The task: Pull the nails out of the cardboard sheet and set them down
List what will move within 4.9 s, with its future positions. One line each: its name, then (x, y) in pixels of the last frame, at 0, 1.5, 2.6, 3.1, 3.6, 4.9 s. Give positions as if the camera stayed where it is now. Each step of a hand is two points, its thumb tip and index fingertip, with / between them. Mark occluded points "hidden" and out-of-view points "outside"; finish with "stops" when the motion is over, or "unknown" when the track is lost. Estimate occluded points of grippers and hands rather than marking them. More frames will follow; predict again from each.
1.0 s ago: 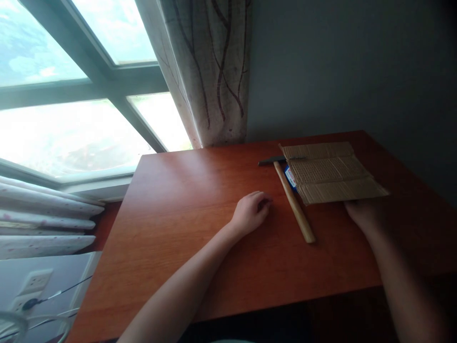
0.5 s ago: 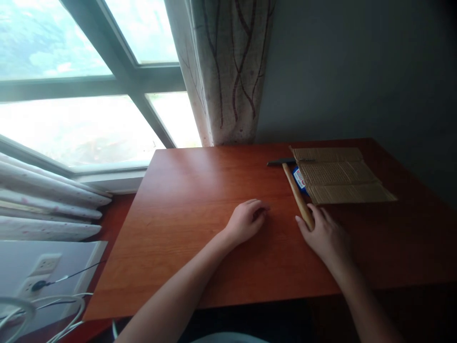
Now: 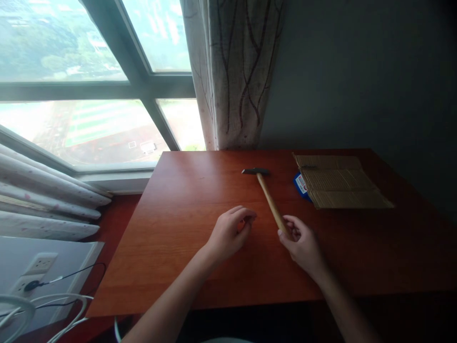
hammer with wooden handle: (269, 198) hidden (189, 231) stops
perforated cardboard sheet: (339, 180) (339, 180) (325, 178) (268, 197) (262, 201) (258, 204)
left hand: (248, 223)/(256, 222) (251, 230)/(262, 226) (304, 181)/(299, 176) (244, 207)/(242, 194) (227, 209)/(224, 195) (223, 183)/(225, 185)

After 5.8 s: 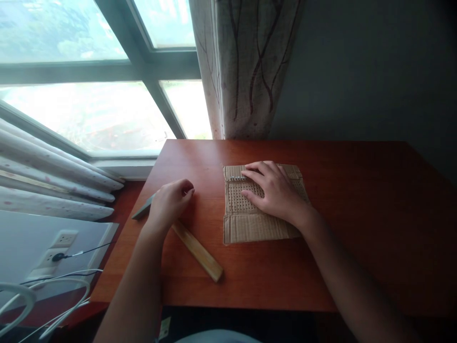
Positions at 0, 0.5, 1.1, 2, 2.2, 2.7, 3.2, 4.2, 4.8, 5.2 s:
metal nail: hidden hidden hidden (233, 174) (232, 175) (219, 165) hidden hidden (197, 205) (197, 205)
metal nail: hidden hidden hidden hidden hidden (234, 174) (234, 174) (233, 173) (219, 163) (189, 200)
left hand: (192, 191)/(192, 192) (195, 196)/(193, 199) (195, 198)/(193, 198) (232, 171)/(233, 172) (231, 173)/(230, 174) (211, 158)/(210, 160) (189, 196)/(186, 200) (231, 171)/(232, 171) (213, 155)/(214, 155) (190, 194)/(190, 196)

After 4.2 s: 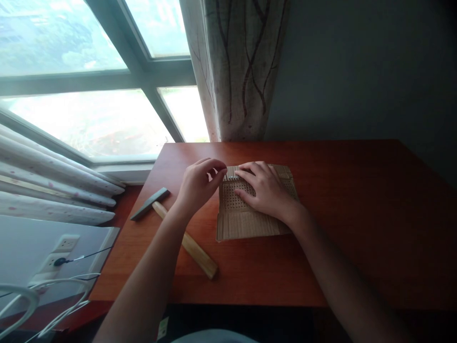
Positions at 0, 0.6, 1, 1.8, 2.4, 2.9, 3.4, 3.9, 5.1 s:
metal nail: (226, 173) (212, 164) (185, 201) (184, 203) hidden hidden hidden hidden hidden
metal nail: hidden hidden hidden hidden (231, 179) (218, 164) (186, 205) (187, 202) hidden
left hand: (224, 171)/(225, 172) (206, 157)/(207, 156) (186, 195)/(186, 197) (182, 192)/(180, 195) (227, 180)/(230, 179) (211, 158)/(212, 159) (181, 205)/(180, 207) (188, 207)/(187, 210) (223, 182)/(225, 179)

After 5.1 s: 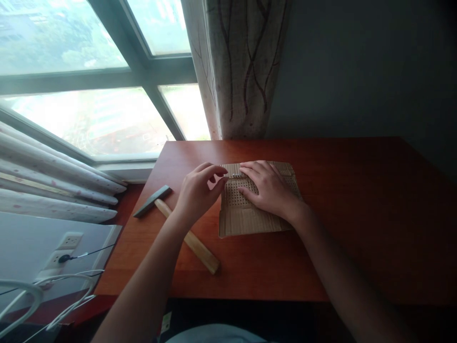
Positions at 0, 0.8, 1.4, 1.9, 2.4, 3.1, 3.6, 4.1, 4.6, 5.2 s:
metal nail: (228, 177) (192, 194) (188, 201) (189, 202) hidden hidden hidden hidden hidden hidden
metal nail: hidden hidden hidden hidden (233, 176) (235, 165) (190, 198) (190, 199) hidden hidden
left hand: (225, 179)/(227, 176) (190, 191)/(188, 193) (185, 199)/(183, 201) (184, 194)/(184, 196) (229, 178)/(232, 176) (229, 158)/(232, 160) (190, 198)/(189, 201) (192, 200)/(190, 204) (198, 200)/(196, 205) (235, 176)/(239, 174)

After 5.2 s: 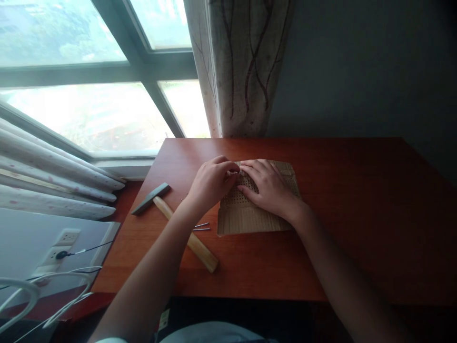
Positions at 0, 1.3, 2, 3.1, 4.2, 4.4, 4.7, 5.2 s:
metal nail: (239, 173) (190, 198) hidden hidden hidden hidden hidden hidden
metal nail: hidden hidden (242, 174) (191, 204) hidden hidden hidden hidden
left hand: (234, 174)/(238, 173) (190, 199)/(189, 201) (237, 174)/(241, 173) (195, 205)/(195, 209) (219, 178)/(220, 178) (220, 173)/(219, 176) (220, 173)/(218, 186) (221, 173)/(217, 191)
right hand: (239, 187)/(238, 169) (239, 187)/(237, 171) (240, 187)/(236, 169) (239, 187)/(237, 170) (302, 159)/(303, 151) (313, 157)/(304, 160) (308, 158)/(296, 162) (300, 160)/(293, 170)

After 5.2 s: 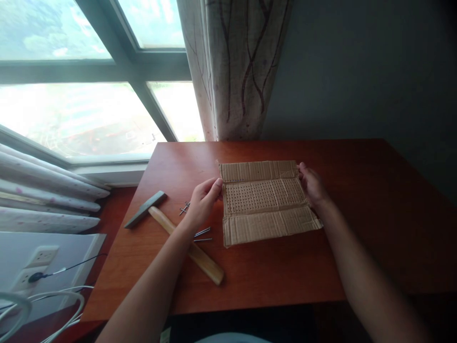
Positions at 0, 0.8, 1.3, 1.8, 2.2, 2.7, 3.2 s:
perforated cardboard sheet: (266, 199) (264, 200) (254, 195) stops
left hand: (224, 180)/(220, 198) (226, 184)/(220, 197) (218, 176)/(218, 186) (218, 180)/(219, 188) (221, 181)/(222, 185) (216, 178)/(218, 176) (245, 201)/(255, 191)
right hand: (300, 164)/(292, 173) (294, 170)/(293, 171) (287, 170)/(282, 167) (287, 169)/(281, 171) (288, 171)/(281, 169) (292, 168)/(284, 165) (264, 193)/(254, 182)

